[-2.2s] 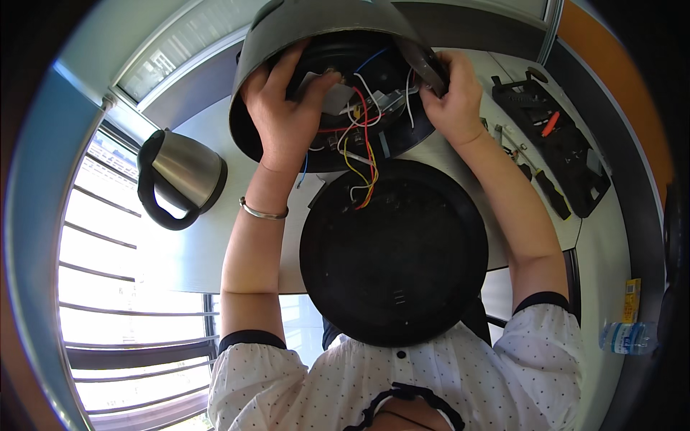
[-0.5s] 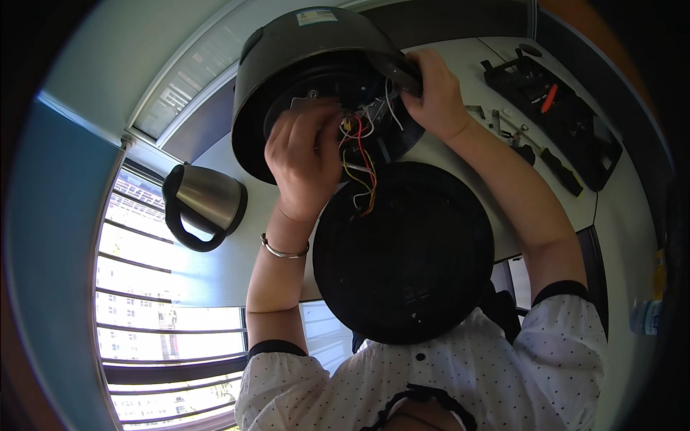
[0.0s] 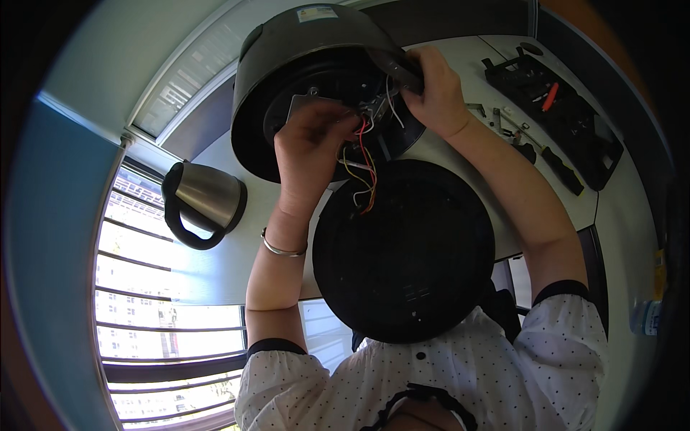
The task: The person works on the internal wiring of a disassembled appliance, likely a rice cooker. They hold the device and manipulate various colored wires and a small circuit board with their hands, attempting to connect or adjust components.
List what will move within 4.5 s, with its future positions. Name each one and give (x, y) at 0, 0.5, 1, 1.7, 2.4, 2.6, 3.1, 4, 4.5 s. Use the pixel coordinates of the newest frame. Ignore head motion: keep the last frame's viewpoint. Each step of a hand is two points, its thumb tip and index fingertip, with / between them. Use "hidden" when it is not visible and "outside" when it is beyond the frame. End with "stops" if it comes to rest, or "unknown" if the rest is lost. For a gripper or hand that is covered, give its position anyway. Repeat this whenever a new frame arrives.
left hand: (349, 121)/(346, 110) (349, 121)/(346, 115) (354, 122)/(350, 119) (348, 125)/(348, 113) (353, 119)/(345, 103) (352, 118)/(348, 105) (351, 115)/(352, 102) (361, 104)/(374, 135) (371, 139)/(369, 142)

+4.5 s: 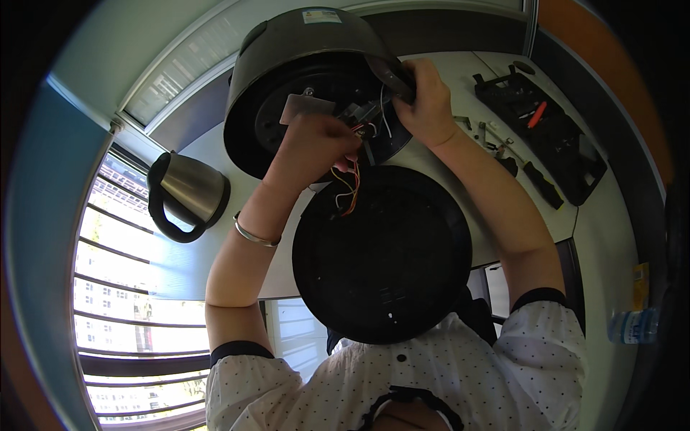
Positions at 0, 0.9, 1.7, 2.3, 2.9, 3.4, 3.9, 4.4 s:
left hand: (358, 143)/(356, 146) (347, 130)/(346, 125) (333, 126)/(335, 123) (336, 126)/(341, 124) (343, 140)/(356, 129) (340, 146)/(358, 129) (340, 143)/(359, 123) (339, 141)/(349, 129)

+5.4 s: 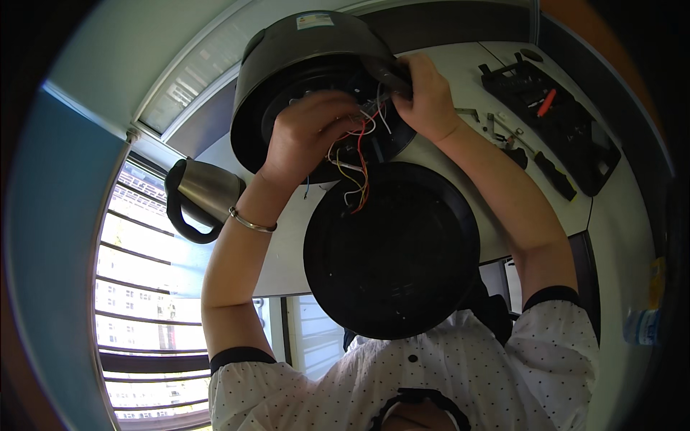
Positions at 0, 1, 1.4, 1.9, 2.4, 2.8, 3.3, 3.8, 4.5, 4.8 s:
bundle of colored wires: (360, 134) (352, 136) (348, 137) (349, 136) (347, 137) (362, 148) (356, 145) (354, 145) (356, 136) (353, 136)
left hand: (356, 125)/(355, 112) (340, 143)/(343, 127) (332, 142)/(334, 130) (329, 133)/(334, 122) (324, 117)/(326, 110) (349, 149)/(362, 133) (361, 132)/(363, 120) (356, 124)/(359, 116) (351, 113)/(357, 106) (344, 114)/(352, 108)

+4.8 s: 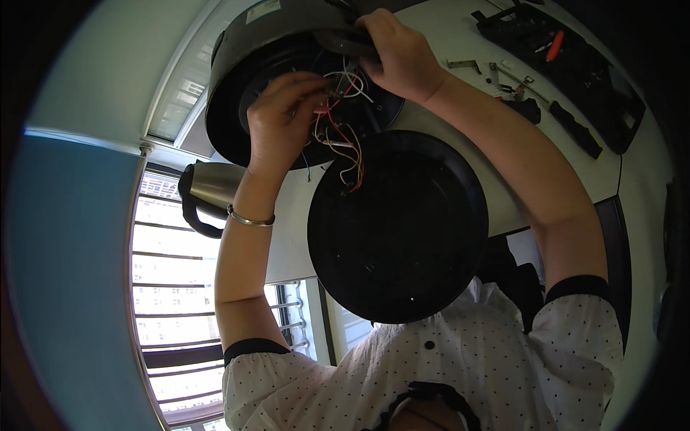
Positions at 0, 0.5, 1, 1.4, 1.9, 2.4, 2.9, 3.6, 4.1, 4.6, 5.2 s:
left hand: (320, 93)/(326, 85) (325, 98)/(326, 91) (332, 99)/(330, 94) (328, 98)/(324, 96) (330, 97)/(324, 97) (329, 97)/(323, 97) (336, 98)/(317, 99) (328, 100)/(327, 95) (327, 101)/(329, 96) (329, 93)/(324, 78) (336, 97)/(326, 85)

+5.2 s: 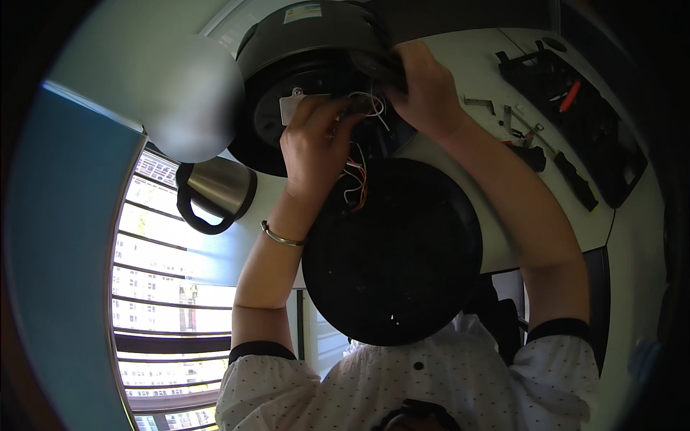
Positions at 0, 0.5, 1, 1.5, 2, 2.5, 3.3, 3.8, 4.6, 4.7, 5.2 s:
dark rice cooker body: (320, 88) (314, 88) (319, 98) (317, 90) (307, 95) (310, 97) (316, 94) (322, 93) (318, 88) (312, 90) (323, 80)
bundle of colored wires: (359, 129) (366, 116) (344, 133) stops
left hand: (356, 115)/(349, 102) (361, 117)/(349, 101) (292, 118)/(284, 108) (309, 116)/(290, 94) (333, 89)/(316, 54) (343, 111)/(323, 61) (335, 94)/(314, 49) (334, 87)/(318, 45) (347, 93)/(314, 50) (341, 99)/(304, 55) (324, 111)/(291, 60)
right hand: (386, 77)/(391, 53) (394, 80)/(398, 51) (398, 71)/(402, 52) (402, 72)/(407, 53) (403, 73)/(405, 53) (407, 72)/(410, 52) (415, 71)/(418, 52) (419, 75)/(425, 49) (414, 70)/(405, 39) (407, 76)/(394, 42) (393, 80)/(382, 48)

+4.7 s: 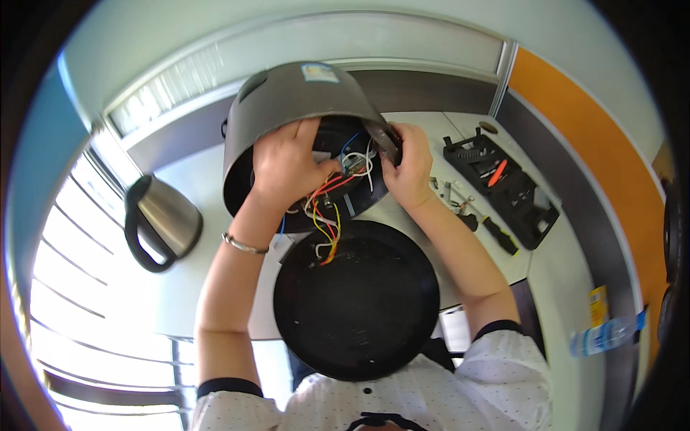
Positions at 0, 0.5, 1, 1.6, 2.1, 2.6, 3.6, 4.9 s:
dark rice cooker body: (308, 147) (327, 142) (328, 140) (339, 145) (335, 144) (305, 153) (324, 149) (330, 150)
left hand: (331, 162)/(321, 114) (310, 168)/(307, 114) (338, 164)/(349, 141) (374, 145)/(390, 134) (361, 150)/(387, 137) (305, 419)/(319, 403) outside outside
right hand: (386, 153)/(391, 125) (381, 156)/(386, 129) (380, 152)/(385, 128) (374, 156)/(387, 126) (369, 150)/(384, 143) (385, 148)/(395, 125) (400, 140)/(415, 124) (404, 141)/(419, 124)

